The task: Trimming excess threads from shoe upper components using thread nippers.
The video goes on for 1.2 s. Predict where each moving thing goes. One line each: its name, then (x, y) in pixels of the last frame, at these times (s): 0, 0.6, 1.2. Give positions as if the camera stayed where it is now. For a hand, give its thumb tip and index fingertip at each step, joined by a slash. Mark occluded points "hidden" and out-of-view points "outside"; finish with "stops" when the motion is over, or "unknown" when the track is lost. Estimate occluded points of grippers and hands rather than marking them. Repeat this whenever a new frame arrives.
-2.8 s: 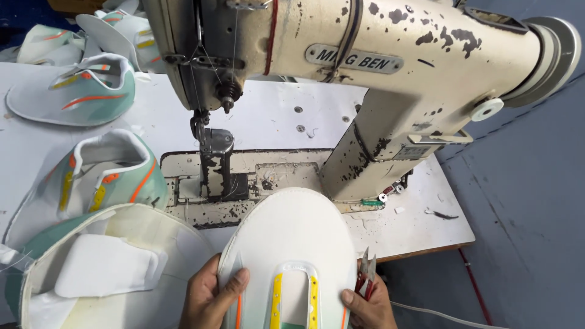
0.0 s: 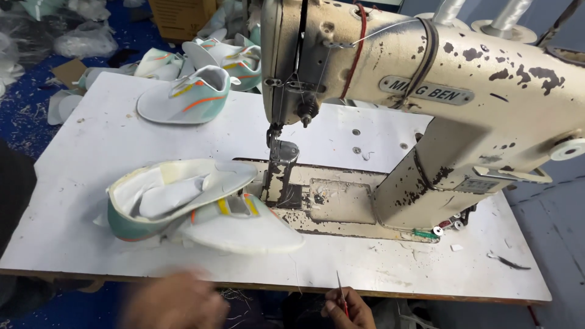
red-handled thread nippers: (343, 297) (395, 293) (304, 271)
white and mint shoe upper: (239, 224) (285, 259) (297, 248)
shoe upper with white lining showing: (174, 196) (203, 226) (213, 222)
right hand: (331, 305)/(329, 298) (374, 293)/(369, 288) (297, 281)/(312, 270)

